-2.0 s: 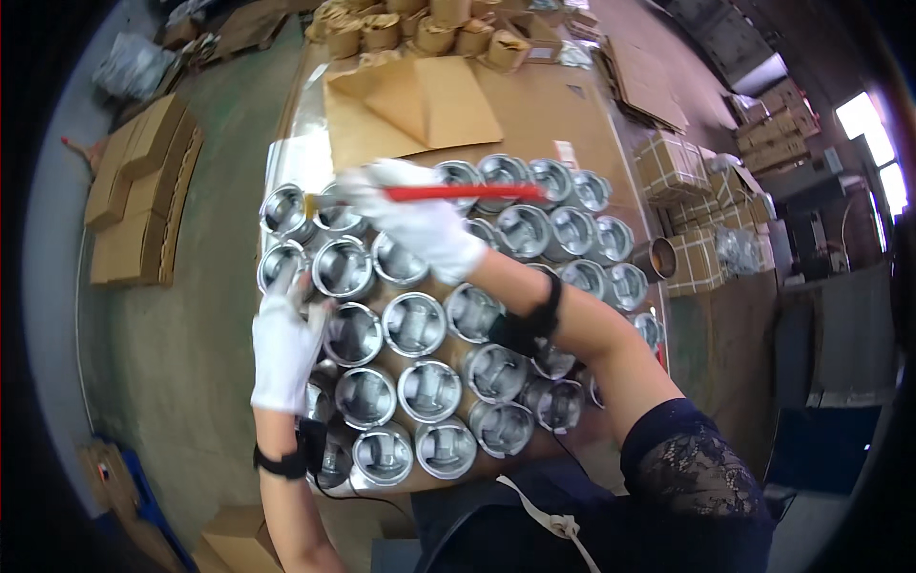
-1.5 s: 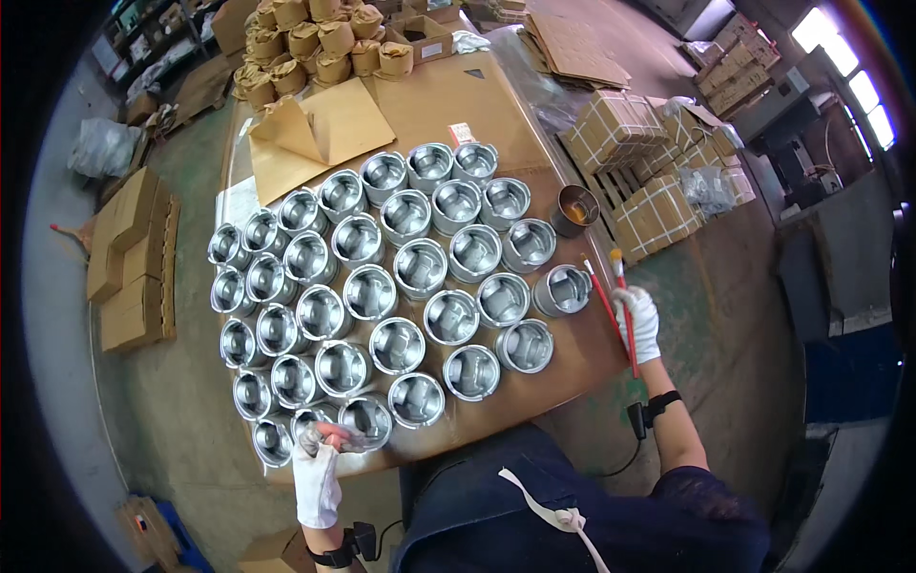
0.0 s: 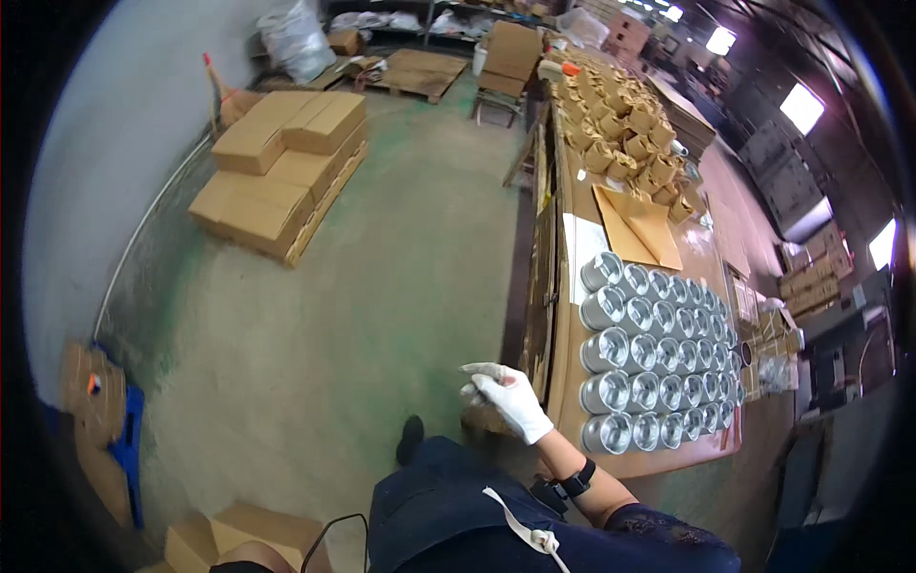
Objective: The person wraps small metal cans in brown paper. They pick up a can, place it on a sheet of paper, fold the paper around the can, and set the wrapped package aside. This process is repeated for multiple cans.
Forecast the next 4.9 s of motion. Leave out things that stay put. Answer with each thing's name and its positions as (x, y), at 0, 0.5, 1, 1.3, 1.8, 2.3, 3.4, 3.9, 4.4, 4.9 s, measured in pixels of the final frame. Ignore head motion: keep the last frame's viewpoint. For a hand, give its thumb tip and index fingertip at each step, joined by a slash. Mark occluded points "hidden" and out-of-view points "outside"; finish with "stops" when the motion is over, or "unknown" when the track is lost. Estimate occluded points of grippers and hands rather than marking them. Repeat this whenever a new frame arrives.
brown paper-wrapped package: hidden (643, 204) (643, 204) (643, 204) (643, 204) (633, 223) (649, 84) hidden hidden hidden
metal can: (603, 271) (603, 271) (603, 271) hidden hidden hidden hidden hidden (609, 268) (632, 230)
brown paper sheet: (638, 226) (638, 226) (638, 226) (638, 226) (634, 238) (635, 248) (627, 257) (641, 241) (642, 241) (628, 240)
right hand: (474, 378)/(463, 370) (459, 252)/(456, 250) (539, 227)/(536, 225) (605, 220)/(605, 219) (651, 255)/(637, 272) (627, 265)/(617, 272) (626, 275)/(612, 278) (633, 262)/(621, 271) (607, 265)/(608, 287) (631, 226)/(626, 242)

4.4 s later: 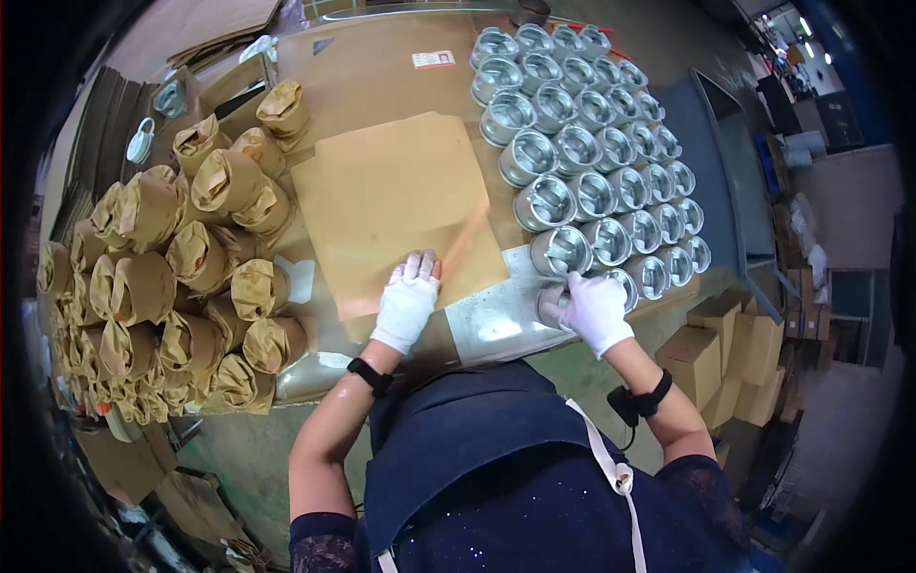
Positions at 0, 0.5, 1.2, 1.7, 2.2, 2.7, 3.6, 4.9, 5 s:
metal can: (561, 305) (531, 301) (374, 192) (382, 174) (398, 173) (359, 171) (331, 88) stops
metal can: (561, 252) (561, 252) (561, 252) (561, 252) (561, 252) (561, 252) (561, 252) (453, 252) (436, 259)
brown paper sheet: (401, 208) (394, 230) (374, 192) (381, 174) (397, 171) (357, 169) hidden hidden hidden
brown paper sheet: hidden hidden (383, 213) (383, 213) (383, 213) (383, 213) (380, 209) (413, 225) (415, 222)
left hand: (431, 287)/(436, 266) (441, 313)/(451, 290) (376, 198)/(363, 175) (368, 203)/(352, 175) (381, 169)/(353, 185) (349, 180)/(330, 168) (336, 234)/(308, 233) (438, 331)/(439, 320) (444, 327)/(448, 315)
right hand: (546, 303)/(578, 295) (522, 304)/(517, 288) (399, 226)/(388, 185) (397, 199)/(388, 131) (432, 188)/(416, 143) (375, 164)/(389, 136) (394, 138)/(408, 129) (451, 239)/(441, 237) (429, 242)/(426, 248)

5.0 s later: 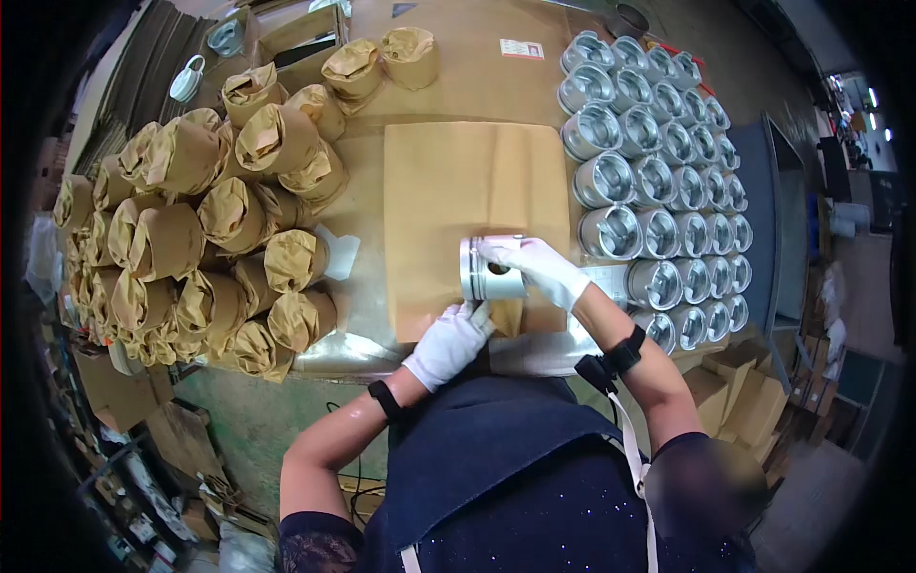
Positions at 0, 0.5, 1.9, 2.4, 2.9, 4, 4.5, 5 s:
metal can: (492, 268) (509, 261) (482, 195) (490, 163) (501, 177) (229, 110) stops
metal can: (611, 232) (611, 232) (611, 232) (611, 232) (611, 232) (611, 232) (607, 232) (497, 277)
brown paper sheet: (475, 222) (472, 222) (481, 194) (488, 158) (500, 176) hidden hidden hidden
left hand: (481, 334)/(487, 322) (516, 333)/(542, 320) (491, 214)/(469, 185) (461, 166)/(449, 151) (485, 190)/(456, 155) (233, 150)/(222, 142) (476, 339)/(493, 315) (477, 311)/(480, 293)
right hand: (489, 250)/(482, 252) (508, 257)/(500, 254) (514, 238)/(501, 172) (502, 207)/(521, 137) (538, 191)/(538, 175) (553, 205)/(556, 206) (594, 250)/(621, 243) (498, 249)/(501, 256)

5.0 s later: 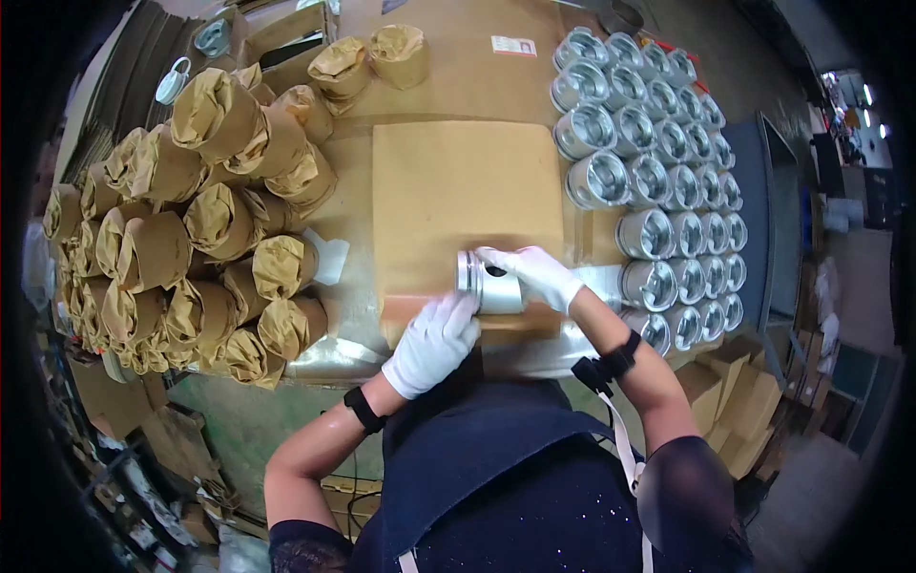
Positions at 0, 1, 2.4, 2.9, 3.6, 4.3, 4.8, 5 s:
metal can: (490, 281) (486, 170) (325, 221) stops
metal can: (598, 179) (598, 179) (598, 179) (596, 198) (482, 218) (493, 170) (497, 180) (453, 174)
brown paper sheet: (467, 226) (486, 171) hidden hidden hidden hidden hidden hidden
brown paper sheet: hidden (462, 232) (462, 232) (463, 234) (481, 217) (493, 169) (497, 179) (453, 173)
left hand: (469, 316)/(472, 297) (445, 171)/(442, 141) (335, 265)/(316, 260) (470, 341)/(478, 330) (471, 204)/(464, 184) (452, 174)/(451, 151) (474, 174)/(463, 170) (453, 181)/(421, 168)
right hand: (490, 251)/(493, 258) (493, 202)/(510, 141) (569, 217)/(569, 206) (581, 206)/(604, 196) (489, 242)/(497, 192) (492, 205)/(514, 135) (538, 189)/(537, 158) (487, 207)/(490, 173)

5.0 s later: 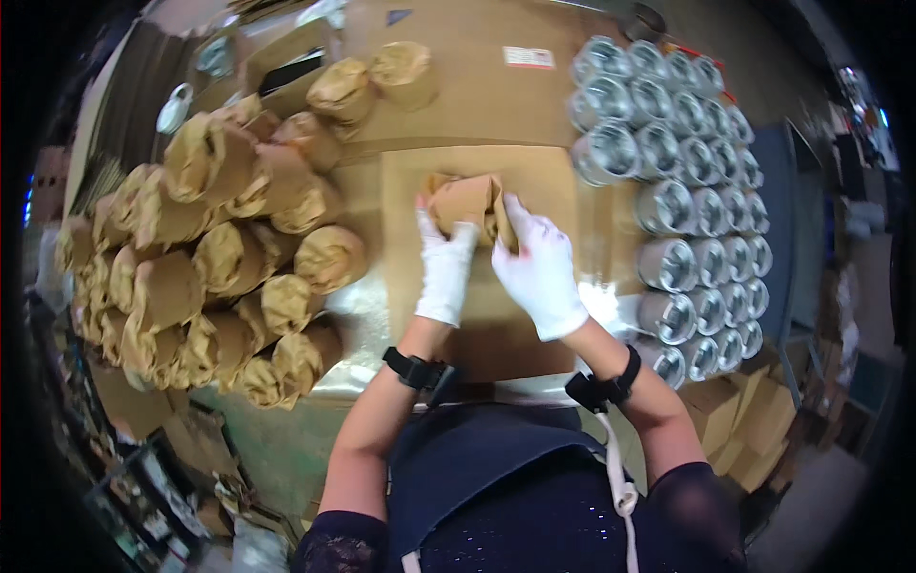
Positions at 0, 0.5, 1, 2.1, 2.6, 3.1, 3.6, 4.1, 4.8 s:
metal can: (467, 206) (291, 256) (278, 250) stops
metal can: (605, 153) (605, 153) (608, 153) (500, 263) (506, 205) (500, 216) (461, 218) (280, 333) (247, 319)
brown paper sheet: (479, 272) (479, 272) (479, 272) (501, 261) (506, 205) (499, 216) (462, 217) hidden hidden
brown paper sheet: hidden hidden hidden (482, 275) (482, 275) (482, 275) (482, 275) (482, 275) (483, 254)
left hand: (468, 212)/(436, 194) (266, 268)/(293, 252) (352, 315)/(350, 300) (483, 247)/(481, 228) (495, 210)/(476, 168) (458, 200)/(454, 183) (473, 225)/(428, 197) (258, 344)/(277, 327) (489, 366)/(508, 331)
right hand: (502, 241)/(506, 205) (507, 274)/(496, 258) (596, 173)/(613, 174) (505, 283)/(522, 241) (515, 245)/(527, 172) (513, 250)/(523, 193) (501, 247)/(503, 204) (517, 270)/(507, 257) (568, 258)/(582, 234)

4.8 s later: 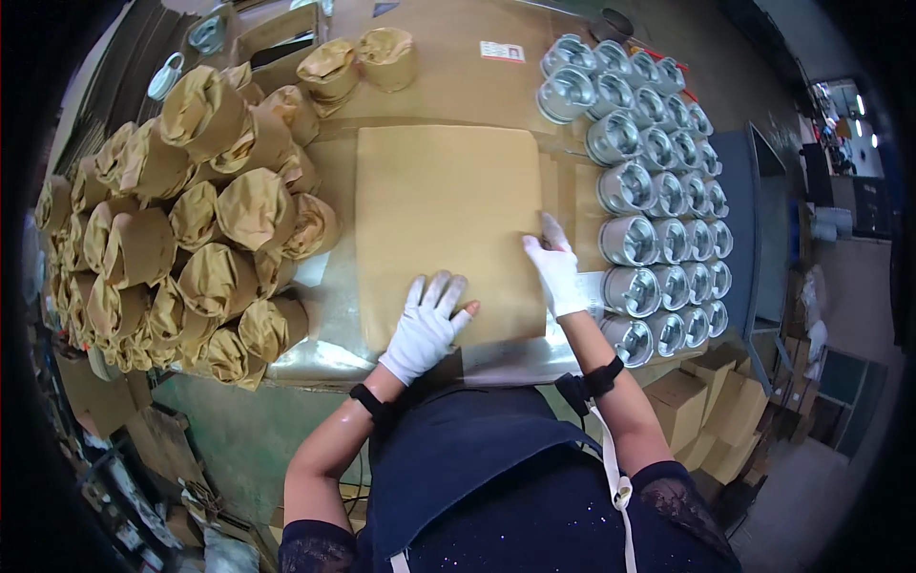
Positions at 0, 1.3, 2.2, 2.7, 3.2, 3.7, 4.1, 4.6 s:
metal can: (625, 188) (458, 214) (460, 174) (434, 178) (272, 258) (111, 238) (139, 250) (139, 250)
metal can: (628, 239) (628, 239) (628, 239) (628, 239) (628, 239) (628, 239) (624, 239) (472, 275)
brown paper sheet: (449, 233) (460, 215) (459, 178) (431, 182) hidden hidden hidden hidden
left hand: (457, 344)/(475, 306) (437, 198)/(433, 181) (420, 162)/(414, 160) (422, 186)/(390, 179) (222, 264)/(243, 219) (136, 225)/(130, 217) (455, 342)/(477, 315) (448, 337)/(446, 323)
right hand: (531, 236)/(545, 214) (468, 227)/(481, 183) (468, 205)/(480, 148) (471, 198)/(472, 169) (498, 224)/(484, 201) (539, 232)/(534, 224) (607, 247)/(636, 250) (477, 253)/(467, 259)

